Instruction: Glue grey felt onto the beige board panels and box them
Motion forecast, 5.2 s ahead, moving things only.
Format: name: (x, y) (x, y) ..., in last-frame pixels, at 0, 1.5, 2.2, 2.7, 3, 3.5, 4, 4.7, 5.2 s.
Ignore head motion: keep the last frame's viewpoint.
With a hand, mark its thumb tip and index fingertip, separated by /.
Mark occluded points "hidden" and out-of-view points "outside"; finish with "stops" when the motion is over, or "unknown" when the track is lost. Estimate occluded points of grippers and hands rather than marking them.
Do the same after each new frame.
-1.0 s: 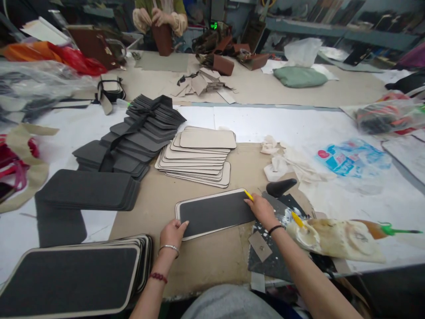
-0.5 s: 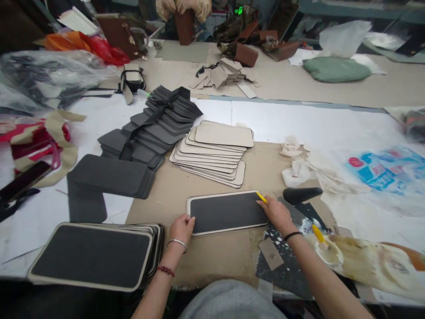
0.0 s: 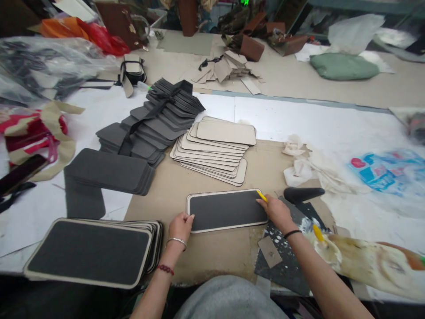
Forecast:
yellow-handled glue brush: (263, 198) (271, 212) (268, 220) (269, 220) (278, 228) (216, 229) (144, 255) (223, 211) (237, 203)
beige board panel faced with grey felt: (227, 210) (221, 223) (222, 225) (222, 225) (222, 228) (82, 283) outside (156, 273) (156, 273)
left hand: (192, 216)/(190, 224) (186, 218)/(183, 221) (188, 215)/(190, 217) (189, 214)/(190, 216) (187, 213)/(189, 213) (71, 246)/(92, 235) outside/(15, 261) (183, 248)/(187, 239) (192, 237)/(197, 231)
right hand: (259, 200)/(264, 202) (260, 214)/(263, 221) (256, 223)/(263, 233) (256, 223)/(262, 230) (262, 225)/(269, 231) (197, 227)/(210, 233) (125, 266)/(141, 270) (219, 201)/(218, 210) (233, 200)/(234, 203)

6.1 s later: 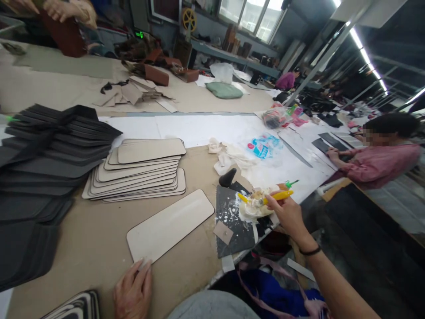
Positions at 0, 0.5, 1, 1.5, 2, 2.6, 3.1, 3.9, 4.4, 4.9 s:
yellow-handled glue brush: (274, 198) (258, 197) (253, 206) (264, 207) (284, 216) (148, 224) (200, 193) (185, 217) (154, 235) (189, 204)
left hand: (147, 272)/(150, 263) (148, 272)/(150, 264) (148, 271)/(149, 263) (149, 270)/(149, 263) (146, 271)/(150, 263) (144, 271)/(149, 263) (146, 271)/(150, 262) (143, 276)/(150, 262) (140, 278)/(147, 265) (140, 279)/(146, 266)
right hand: (267, 194)/(270, 197) (253, 194)/(259, 200) (251, 208)/(251, 209) (262, 204)/(262, 205) (275, 211)/(277, 213) (141, 224)/(148, 221) (194, 192)/(197, 193) (180, 220)/(180, 219) (149, 232)/(153, 231) (182, 204)/(186, 203)

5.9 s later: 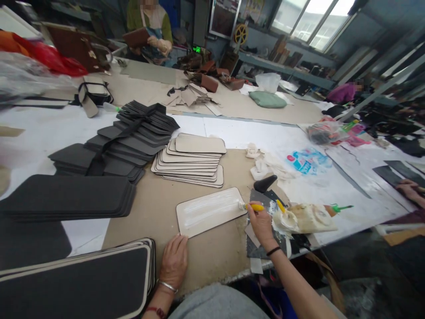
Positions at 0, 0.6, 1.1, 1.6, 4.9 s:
yellow-handled glue brush: (252, 207) (221, 221) (235, 210) (196, 211) hidden
right hand: (248, 205)/(248, 206) (220, 217)/(220, 219) (229, 207)/(229, 208) (192, 210)/(192, 212) (316, 197)/(303, 193)

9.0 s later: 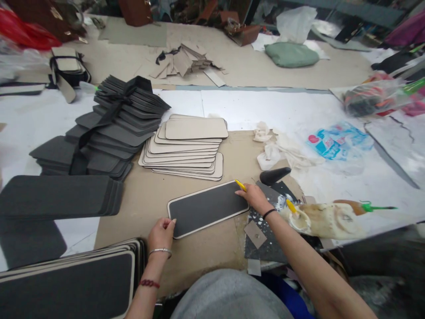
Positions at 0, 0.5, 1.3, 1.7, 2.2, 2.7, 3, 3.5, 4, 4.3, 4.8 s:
yellow-handled glue brush: (242, 187) (242, 186) (244, 185) (245, 187) (245, 186) (227, 236) (221, 231) (230, 228) (244, 226) (243, 224) (220, 228)
grey felt sheet: (208, 208) (209, 206) (209, 207) (209, 207) (209, 207) (211, 205) (215, 205) (179, 192) (159, 212) (146, 229) (115, 255)
beige board panel: (208, 208) (208, 208) (208, 208) (203, 207) (204, 204) (219, 208) (234, 216) (194, 216) hidden hidden hidden
beige board panel: hidden hidden hidden hidden hidden (204, 226) (204, 228) (210, 213) (202, 222) stops
left hand: (174, 220)/(172, 227) (174, 220)/(173, 227) (174, 220)/(169, 217) (175, 220)/(170, 220) (183, 216)/(182, 214) (184, 209)/(186, 206) (185, 208)/(187, 205) (153, 192)/(150, 177) (96, 202)/(94, 182) (77, 226)/(86, 207) (24, 276)/(51, 253)
right hand: (237, 192)/(241, 192) (237, 192)/(242, 192) (239, 192)/(245, 191) (243, 192)/(245, 191) (243, 192)/(245, 190) (229, 237)/(228, 238) (218, 225)/(215, 217) (229, 222)/(220, 212) (237, 197)/(229, 204) (229, 206)/(221, 202) (200, 213)/(203, 211)

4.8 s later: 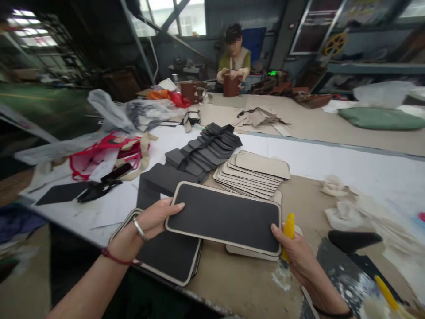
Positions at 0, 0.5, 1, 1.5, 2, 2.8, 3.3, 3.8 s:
yellow-handled glue brush: (286, 248) (235, 242) (208, 251) (208, 247) (206, 252) (194, 260) (197, 261) (260, 245)
grey felt sheet: (224, 219) (175, 238) (153, 245) (154, 243) (149, 247) (140, 249) (146, 246) (148, 242)
beige board panel: (224, 219) (178, 237) (156, 244) (157, 242) (151, 247) (141, 249) (146, 246) (148, 242)
left hand: (187, 207)/(190, 204) (142, 222)/(146, 217) (122, 231)/(127, 227) (125, 229)/(127, 228) (122, 234)/(129, 230) (120, 231)/(122, 229) (123, 229)/(122, 228) unknown
right hand: (271, 226)/(268, 229) (220, 241)/(232, 254) (191, 250)/(207, 259) (194, 247)/(209, 261) (190, 250)/(204, 262) (179, 261)/(191, 273) (186, 260)/(193, 276) (249, 238)/(248, 251)

